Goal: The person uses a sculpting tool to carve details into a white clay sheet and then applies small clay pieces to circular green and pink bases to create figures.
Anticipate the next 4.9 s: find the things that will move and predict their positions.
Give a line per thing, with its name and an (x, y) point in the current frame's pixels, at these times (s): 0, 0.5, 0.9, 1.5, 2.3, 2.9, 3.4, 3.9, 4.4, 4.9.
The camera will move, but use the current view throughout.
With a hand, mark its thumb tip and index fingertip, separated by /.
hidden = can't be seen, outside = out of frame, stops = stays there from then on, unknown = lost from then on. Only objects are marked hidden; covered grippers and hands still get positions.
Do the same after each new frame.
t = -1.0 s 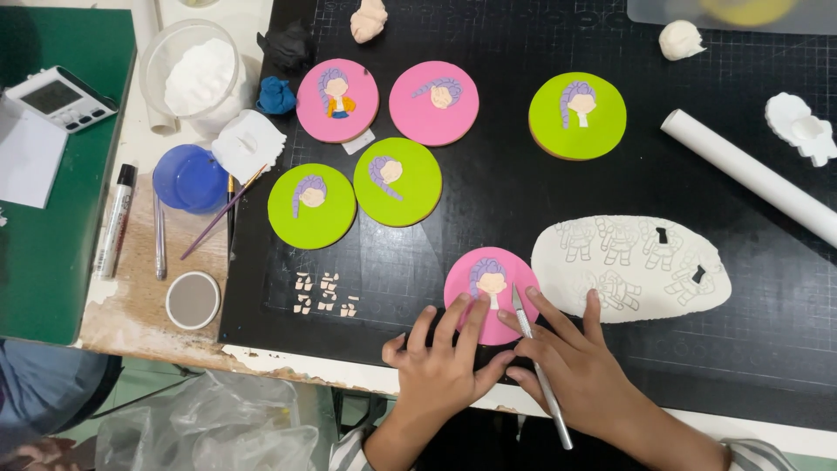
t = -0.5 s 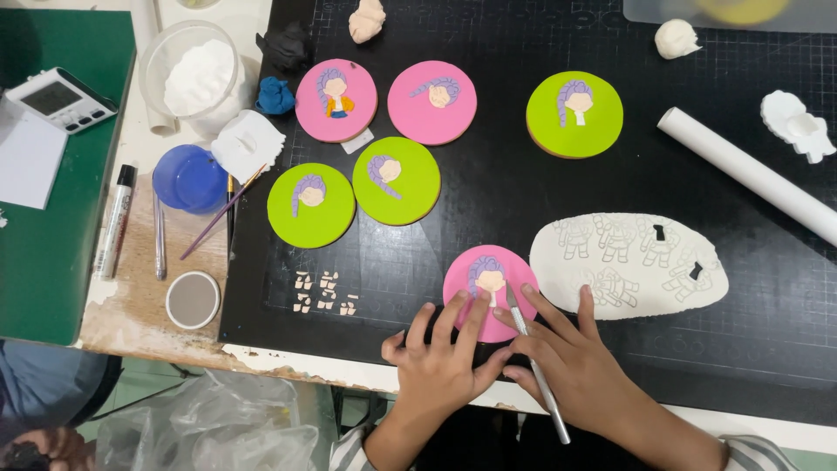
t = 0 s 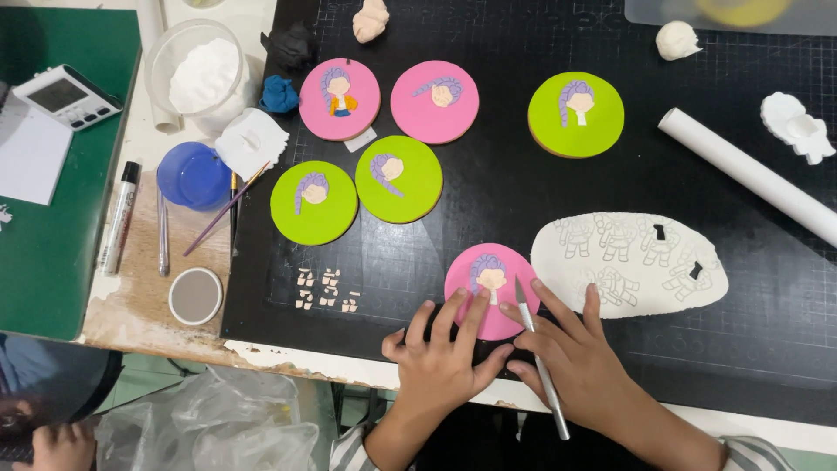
silver craft knife: (540, 360) (535, 355) (559, 355) (545, 368) (541, 375) (539, 377) (538, 378) (546, 376) (549, 374) (561, 380)
left hand: (513, 342)/(482, 292) (513, 346)/(484, 298) (513, 349)/(467, 286) (514, 338)/(472, 268) (506, 340)/(489, 301) (504, 343)/(491, 306) (506, 342)/(494, 304) (510, 345)/(497, 299) (515, 345)/(496, 291) (519, 348)/(492, 292)
right hand: (510, 362)/(519, 348) (507, 361)/(513, 344) (534, 357)/(532, 329) (533, 354)/(518, 347) (529, 361)/(514, 354) (526, 364)/(513, 355) (523, 365)/(512, 357) (530, 361)/(521, 356) (535, 360)/(523, 353) (544, 367)/(533, 358)

